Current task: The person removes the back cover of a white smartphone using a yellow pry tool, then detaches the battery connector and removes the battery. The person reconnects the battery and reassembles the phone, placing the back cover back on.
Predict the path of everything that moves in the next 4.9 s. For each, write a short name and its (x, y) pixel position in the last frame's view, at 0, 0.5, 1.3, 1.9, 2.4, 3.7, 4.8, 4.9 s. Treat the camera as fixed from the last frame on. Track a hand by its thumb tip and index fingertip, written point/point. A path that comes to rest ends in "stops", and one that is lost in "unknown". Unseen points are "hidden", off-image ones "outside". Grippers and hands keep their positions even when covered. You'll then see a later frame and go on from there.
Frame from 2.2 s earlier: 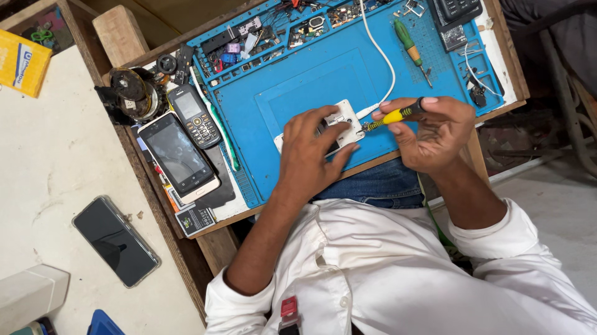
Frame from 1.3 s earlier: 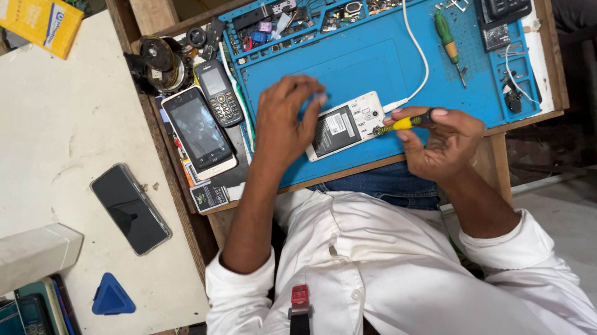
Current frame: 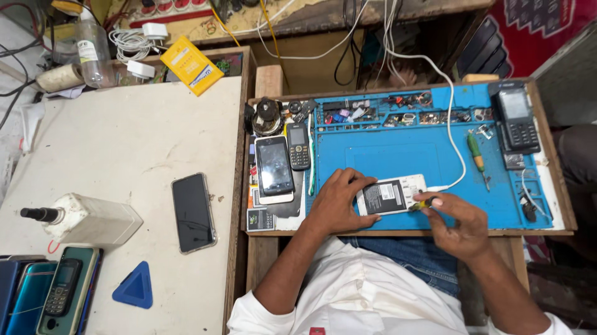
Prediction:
white smartphone: (391, 195) (390, 195) (392, 194) (399, 191) (401, 192) (403, 188) (398, 194) (398, 194)
yellow and black screwdriver: (423, 204) (422, 199) (420, 199) (422, 200) (423, 199) (439, 196) (464, 198) (454, 197)
left hand: (376, 221)/(373, 181) (375, 221)/(372, 182) (393, 214)/(389, 183) (402, 209)/(399, 196) (402, 211)/(400, 195) (410, 210)/(407, 203) (368, 163)/(370, 158) (369, 187)/(367, 170)
right hand: (423, 208)/(439, 198) (416, 208)/(439, 192) (426, 204)/(436, 191) (426, 204)/(440, 193) (416, 208)/(439, 189) (435, 202)/(462, 191) (460, 200)/(497, 194) (448, 203)/(484, 196)

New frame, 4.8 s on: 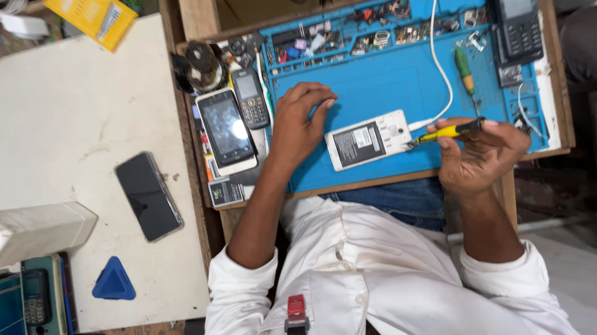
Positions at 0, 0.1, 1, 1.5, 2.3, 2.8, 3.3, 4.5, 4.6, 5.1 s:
yellow and black screwdriver: (446, 133) (434, 135) (390, 147) (422, 139) (469, 129) (474, 131) (496, 129) (433, 118) stops
left hand: (332, 105)/(334, 98) (337, 135)/(332, 114) (349, 183)/(344, 126) (349, 182)/(346, 125) (348, 179)/(349, 132) (351, 179)/(351, 133) (351, 179)/(351, 135) (345, 157)/(345, 129) (343, 154)/(343, 131) (333, 158)/(342, 135)
right hand: (441, 135)/(485, 125) (427, 142)/(470, 129) (385, 154)/(419, 143) (414, 142)/(456, 135) (465, 131)/(508, 132) (467, 132)/(512, 134) (485, 129)/(538, 121) (426, 134)/(436, 112) (415, 135)/(429, 115) (416, 127)/(412, 114)

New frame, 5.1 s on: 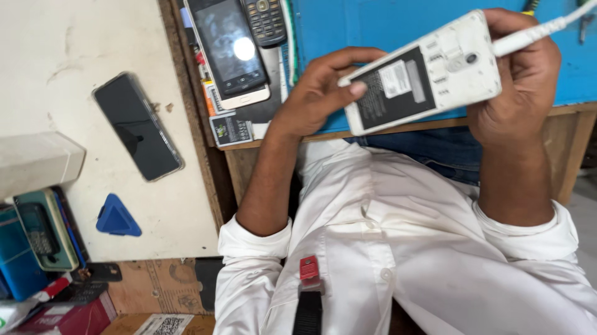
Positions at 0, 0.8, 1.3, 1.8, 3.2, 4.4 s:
white smartphone: (420, 74) (385, 101) (364, 94) (370, 72) (361, 64) (366, 81)
left hand: (363, 87)/(379, 55) (346, 77)/(384, 92) (343, 67)/(395, 86) (375, 91)/(369, 29) (393, 87)/(349, 19) (385, 101)/(374, 32)
right hand: (488, 46)/(485, 24) (455, 68)/(456, 50) (412, 80)/(411, 63) (387, 134)/(405, 68) (477, 80)/(514, 73) (413, 77)/(404, 50)

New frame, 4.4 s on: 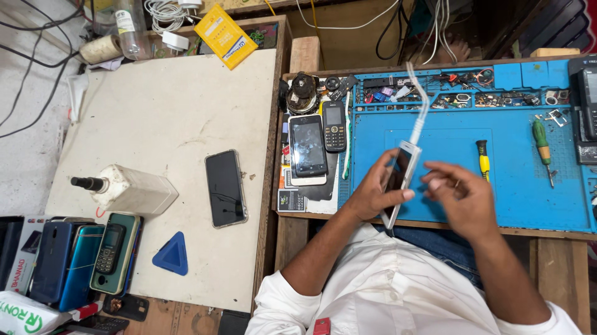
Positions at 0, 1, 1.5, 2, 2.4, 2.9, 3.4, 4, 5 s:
white smartphone: (399, 181) (422, 196) (392, 184) (387, 186) (378, 175) (390, 172) (398, 166) (397, 165) (402, 160)
white charging cable: (424, 100) (480, 105) (436, 109) (421, 96) (426, 80) stops
left hand: (412, 195)/(406, 154) (429, 227)/(430, 168) (396, 196)/(412, 150) (379, 186)/(413, 159) (364, 155)/(392, 142) (392, 160)/(383, 135) (412, 177)/(386, 136) (412, 176)/(384, 134) (418, 177)/(385, 130)
right hand: (433, 184)/(426, 167) (451, 171)/(445, 170) (422, 183)/(424, 189) (397, 202)/(409, 198) (384, 227)/(387, 191) (402, 207)/(405, 179) (427, 206)/(416, 177) (427, 200)/(414, 176) (432, 197)/(421, 170)

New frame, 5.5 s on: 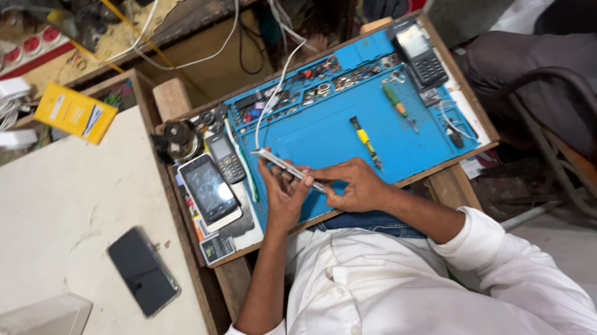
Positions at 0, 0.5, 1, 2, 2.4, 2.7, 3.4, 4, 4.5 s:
left hand: (310, 180)/(268, 150) (306, 178)/(262, 154) (321, 188)/(265, 154) (327, 192)/(272, 151) stops
right hand: (329, 189)/(309, 171) (318, 184)/(303, 171) (312, 180)/(304, 167) (298, 166)/(279, 147) (299, 165)/(281, 150) (299, 167)/(279, 149) (304, 166)/(279, 147) (305, 163)/(280, 144) (294, 163)/(277, 148)

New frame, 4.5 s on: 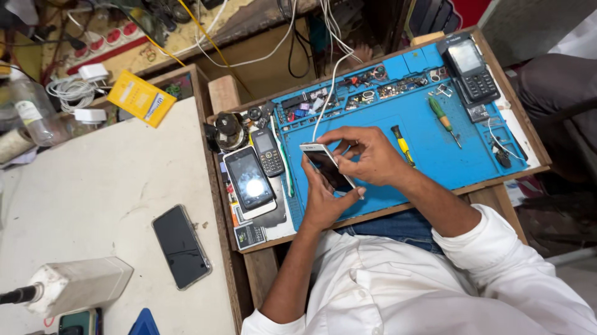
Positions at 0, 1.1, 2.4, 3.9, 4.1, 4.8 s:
white smartphone: (329, 169) (355, 170) (353, 163) (336, 171) (337, 169) (327, 160)
left hand: (364, 190)/(313, 144) (372, 192)/(334, 142) (348, 166)/(337, 140) (340, 169)/(322, 153) (340, 169)/(322, 152) (328, 163)/(314, 151)
right hand: (335, 158)/(322, 141) (382, 155)/(377, 150) (379, 174)/(379, 159) (371, 192)/(357, 177) (369, 193)/(355, 176) (362, 180)/(342, 157)

